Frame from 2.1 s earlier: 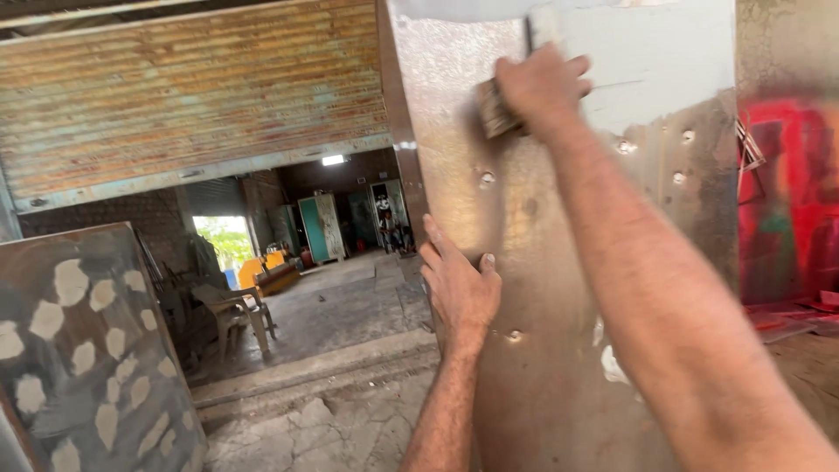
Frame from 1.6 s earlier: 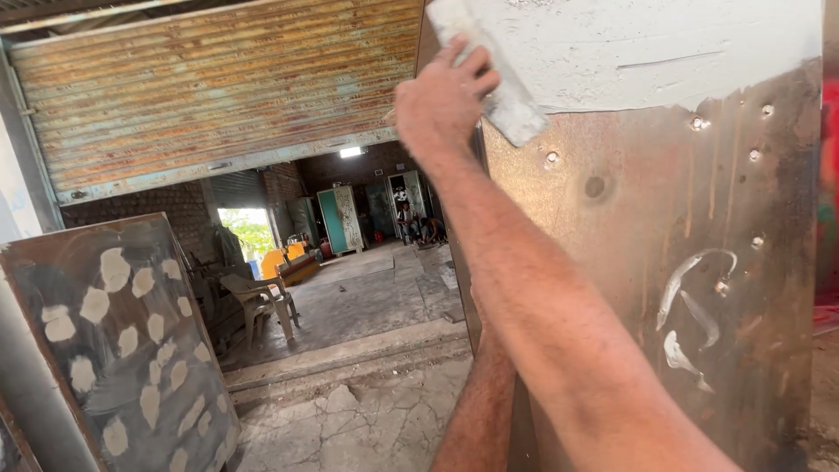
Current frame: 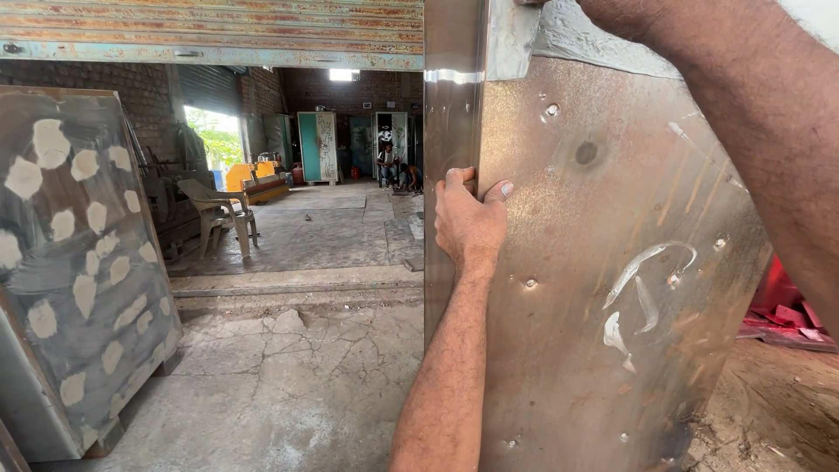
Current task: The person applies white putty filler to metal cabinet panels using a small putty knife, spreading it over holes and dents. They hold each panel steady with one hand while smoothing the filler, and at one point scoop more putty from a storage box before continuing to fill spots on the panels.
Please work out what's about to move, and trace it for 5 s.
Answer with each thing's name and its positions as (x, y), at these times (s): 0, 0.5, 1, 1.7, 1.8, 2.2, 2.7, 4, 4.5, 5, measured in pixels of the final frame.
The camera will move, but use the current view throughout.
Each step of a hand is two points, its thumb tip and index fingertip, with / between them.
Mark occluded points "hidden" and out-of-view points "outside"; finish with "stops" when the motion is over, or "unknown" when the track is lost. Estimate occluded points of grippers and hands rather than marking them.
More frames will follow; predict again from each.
wide putty knife: hidden hidden hidden (688, 225) (767, 175) (782, 135) (638, 139) (643, 232) (506, 123) (566, 144)
left hand: (508, 186)/(472, 176) (492, 189)/(456, 171) (516, 215)/(428, 183) (499, 244)/(449, 196) (495, 251)/(452, 209) (475, 253)/(453, 226) (474, 256)/(449, 233) (492, 258)/(472, 242) (493, 258)/(470, 245) (484, 262)/(463, 248)

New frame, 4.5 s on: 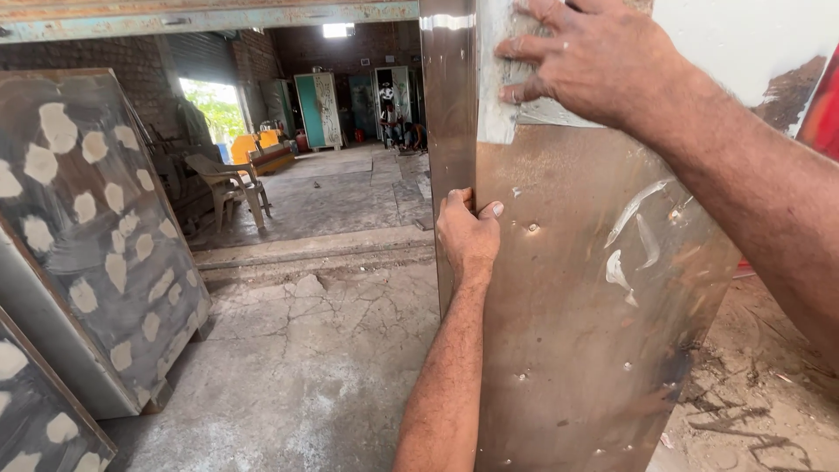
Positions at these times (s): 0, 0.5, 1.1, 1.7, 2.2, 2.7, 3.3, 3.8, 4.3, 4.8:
wide putty knife: (501, 66) (563, 83) (800, 61) (702, 161) (727, 176) (711, 172) (506, 197) (614, 269) (495, 186) (584, 189)
left hand: (496, 205)/(473, 194) (488, 209)/(467, 198) (509, 236)/(433, 191) (499, 240)/(438, 200) (475, 265)/(460, 245) (470, 270)/(459, 257) (479, 288)/(473, 256) (481, 289)/(472, 275) (489, 286)/(471, 276) (488, 292)/(469, 278)
right hand: (545, 85)/(519, 96) (607, 91)/(576, 104) outside/(813, 79) (670, 231)/(667, 185) (705, 206)/(732, 173) (680, 188)/(706, 166) (437, 192)/(500, 172) (565, 299)/(620, 271) (534, 239)/(506, 223) (609, 232)/(589, 219)

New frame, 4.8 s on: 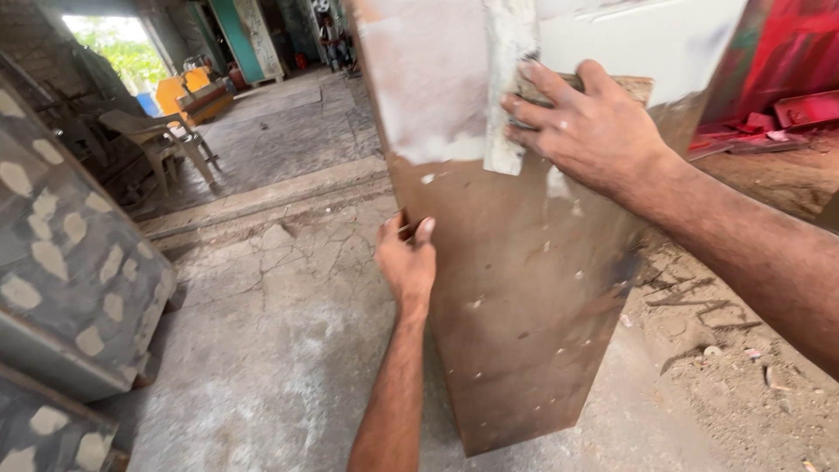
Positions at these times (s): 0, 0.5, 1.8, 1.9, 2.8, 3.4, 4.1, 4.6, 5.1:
wide putty knife: (511, 89) (739, 49) (651, 97) (684, 92) (453, 155) (575, 221) (653, 80) (457, 123) (432, 200)
left hand: (429, 223)/(407, 211) (451, 237)/(369, 225) (410, 254)/(401, 242) (410, 254)/(401, 241) (431, 268)/(423, 232) (425, 276)/(406, 249) (421, 244)/(410, 227) (429, 276)/(423, 220) (417, 314)/(406, 270)
right hand: (543, 138)/(521, 125) (809, 103)/(730, 87) (638, 131)/(671, 86) (649, 123)/(684, 80) (386, 165)/(455, 139) (543, 247)/(583, 219) (626, 104)/(639, 77) (434, 164)/(465, 123) (425, 250)/(431, 191)

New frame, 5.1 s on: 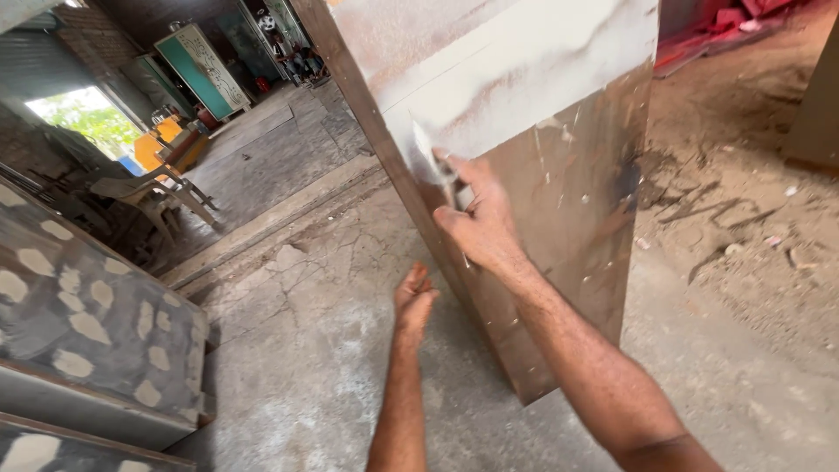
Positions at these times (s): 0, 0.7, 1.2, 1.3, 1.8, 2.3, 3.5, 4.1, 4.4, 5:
wide putty knife: (433, 160) (586, 69) outside outside (441, 63) (491, 184) (482, 188) (485, 261) (619, 177) (563, 129)
left hand: (444, 277)/(423, 240) (419, 224)/(405, 211) (428, 219)/(410, 202) (432, 222)/(416, 202) (446, 223)/(425, 188) (428, 238)/(411, 214) (345, 132)/(371, 152) (354, 144)/(362, 149) (348, 155)/(370, 168) (349, 145)/(366, 163)
right hand: (437, 207)/(429, 151) (585, 139)/(562, 91) outside (585, 8)/outside (436, 100)/(446, 47) (481, 201)/(483, 173) (441, 208)/(485, 176) (461, 274)/(497, 239) (598, 188)/(621, 150) (558, 163)/(570, 138)

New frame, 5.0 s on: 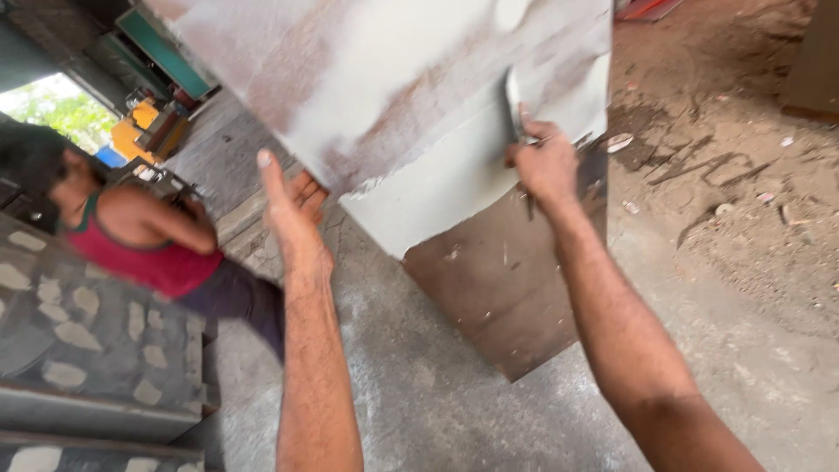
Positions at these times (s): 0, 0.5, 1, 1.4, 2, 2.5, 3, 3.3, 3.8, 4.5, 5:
wide putty knife: (516, 115) (365, 230) (526, 211) (560, 206) (592, 156) (471, 236) (401, 303) (525, 258) (585, 153) (411, 270) (584, 237)
left hand: (266, 164)/(302, 171) (264, 158)/(321, 152) (302, 221)/(321, 210) (300, 239)/(319, 231) (312, 242)/(330, 239) (317, 230)/(327, 232) (316, 227)/(355, 222) (304, 223)/(333, 210) (307, 220)/(317, 216) (320, 212)/(341, 203) (352, 259)/(382, 248)
right hand: (513, 155)/(526, 124) (370, 271)/(373, 231) (538, 239)/(515, 212) (541, 229)/(554, 194) (572, 192)/(591, 162) (443, 257)/(478, 219) (385, 317)/(408, 280) (512, 266)/(533, 241) (574, 183)/(584, 151) (410, 310)/(414, 268) (563, 259)/(586, 218)

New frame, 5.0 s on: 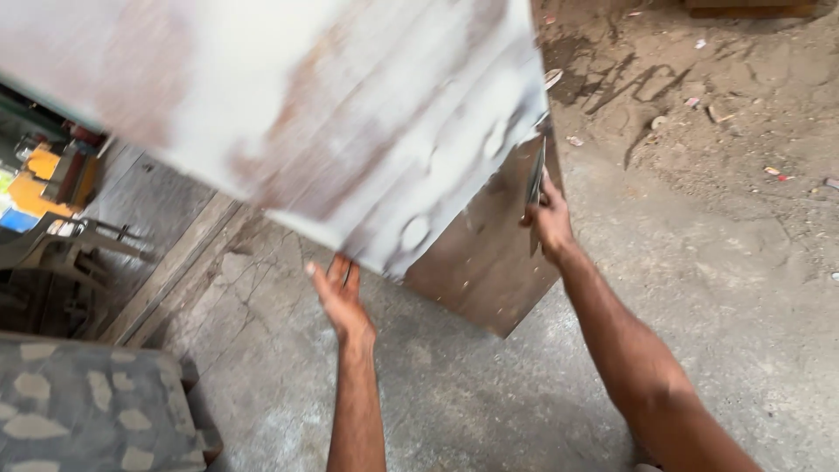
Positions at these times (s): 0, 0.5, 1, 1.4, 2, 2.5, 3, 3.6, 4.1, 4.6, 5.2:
wide putty knife: (537, 181) (542, 138) (476, 222) (413, 281) (501, 257) (545, 129) (459, 239) (420, 318) (532, 241) (517, 205) (522, 186)
left hand: (304, 267)/(336, 245) (328, 287)/(348, 270) (329, 285)/(352, 272) (329, 278)/(367, 266) (324, 285)/(350, 263) (320, 288)/(347, 271) (325, 275)/(353, 265) (323, 271)/(359, 256) (424, 305)/(413, 291) (454, 309)/(445, 305) (454, 300)/(446, 294)
right hand: (523, 208)/(535, 161) (529, 161)/(531, 138) (452, 236)/(468, 220) (382, 294)/(421, 260) (491, 262)/(498, 244) (538, 162)/(543, 135) (461, 264)/(462, 227) (428, 341)/(420, 314) (549, 276)/(532, 253) (523, 238)/(510, 220) (530, 205)/(525, 172)

